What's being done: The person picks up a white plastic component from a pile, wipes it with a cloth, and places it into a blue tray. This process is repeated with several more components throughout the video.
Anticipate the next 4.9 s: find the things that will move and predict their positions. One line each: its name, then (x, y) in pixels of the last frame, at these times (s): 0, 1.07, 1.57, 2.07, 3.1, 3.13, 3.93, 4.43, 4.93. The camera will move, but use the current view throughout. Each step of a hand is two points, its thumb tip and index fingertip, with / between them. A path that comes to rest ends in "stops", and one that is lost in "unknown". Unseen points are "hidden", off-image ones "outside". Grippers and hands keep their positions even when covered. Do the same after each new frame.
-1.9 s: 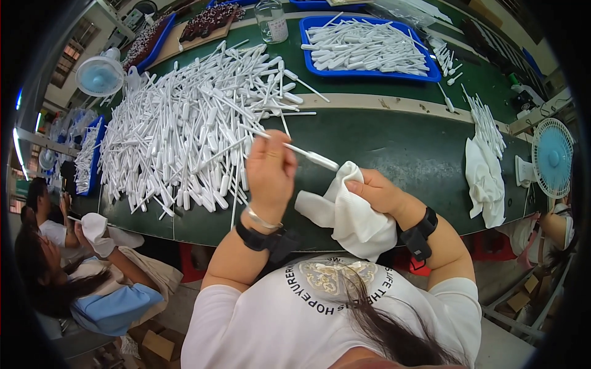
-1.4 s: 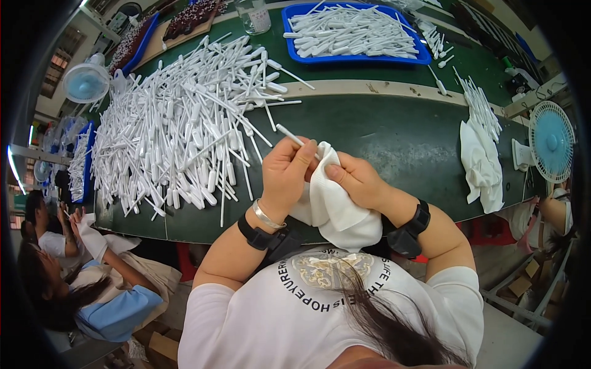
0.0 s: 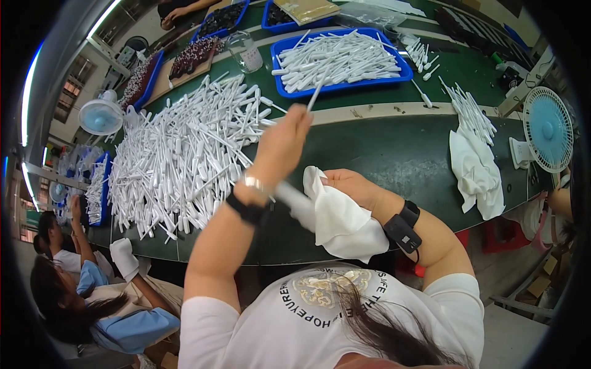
white wiping cloth: (338, 221) hidden (340, 222) (341, 223) (328, 207) (329, 205) (330, 203) (325, 200) (323, 209)
white plastic stick component: hidden hidden hidden hidden (264, 166) (267, 166) (318, 161) (331, 164) (335, 168)
left hand: (310, 121)/(306, 122) (221, 149)/(227, 144) (220, 150)/(231, 145) (236, 157)/(238, 153) (271, 175)/(277, 172) (272, 176)/(279, 173) (317, 191)/(323, 192) (320, 200)/(322, 189) (322, 194)/(331, 193)

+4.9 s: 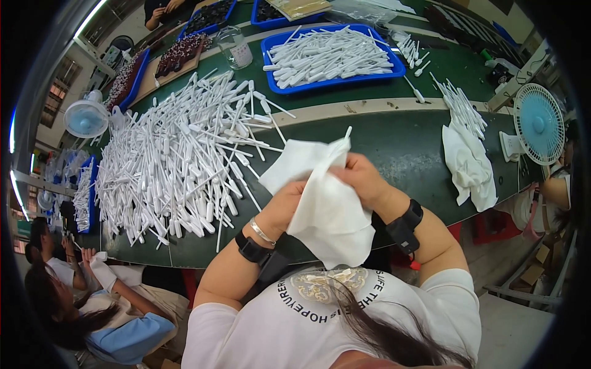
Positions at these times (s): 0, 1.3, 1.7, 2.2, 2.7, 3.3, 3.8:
white wiping cloth: (325, 203) (310, 182) (313, 197) (323, 223) (321, 222) (321, 228) (317, 218)
white plastic stick component: (336, 161) (331, 141) (308, 140) (276, 170) (274, 168) (274, 173) (282, 168)
left hand: (323, 188)/(331, 187) (312, 178)/(312, 162) (287, 173)/(291, 161) (275, 165)/(283, 165) (277, 164)/(281, 165) (284, 173)/(288, 174) (288, 168)/(288, 174)
right hand: (334, 163)/(322, 165) (319, 179)/(313, 166) (324, 175)/(326, 165) (324, 205)/(324, 192) (325, 193)/(311, 176) (314, 202)/(317, 192) (319, 184)/(314, 170)

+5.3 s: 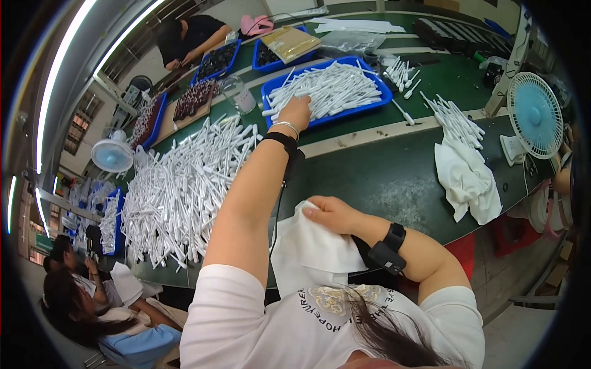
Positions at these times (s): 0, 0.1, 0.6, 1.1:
left hand: (308, 109)/(308, 100) (307, 107)/(307, 96) (245, 168)/(248, 170) (243, 192)/(246, 189)

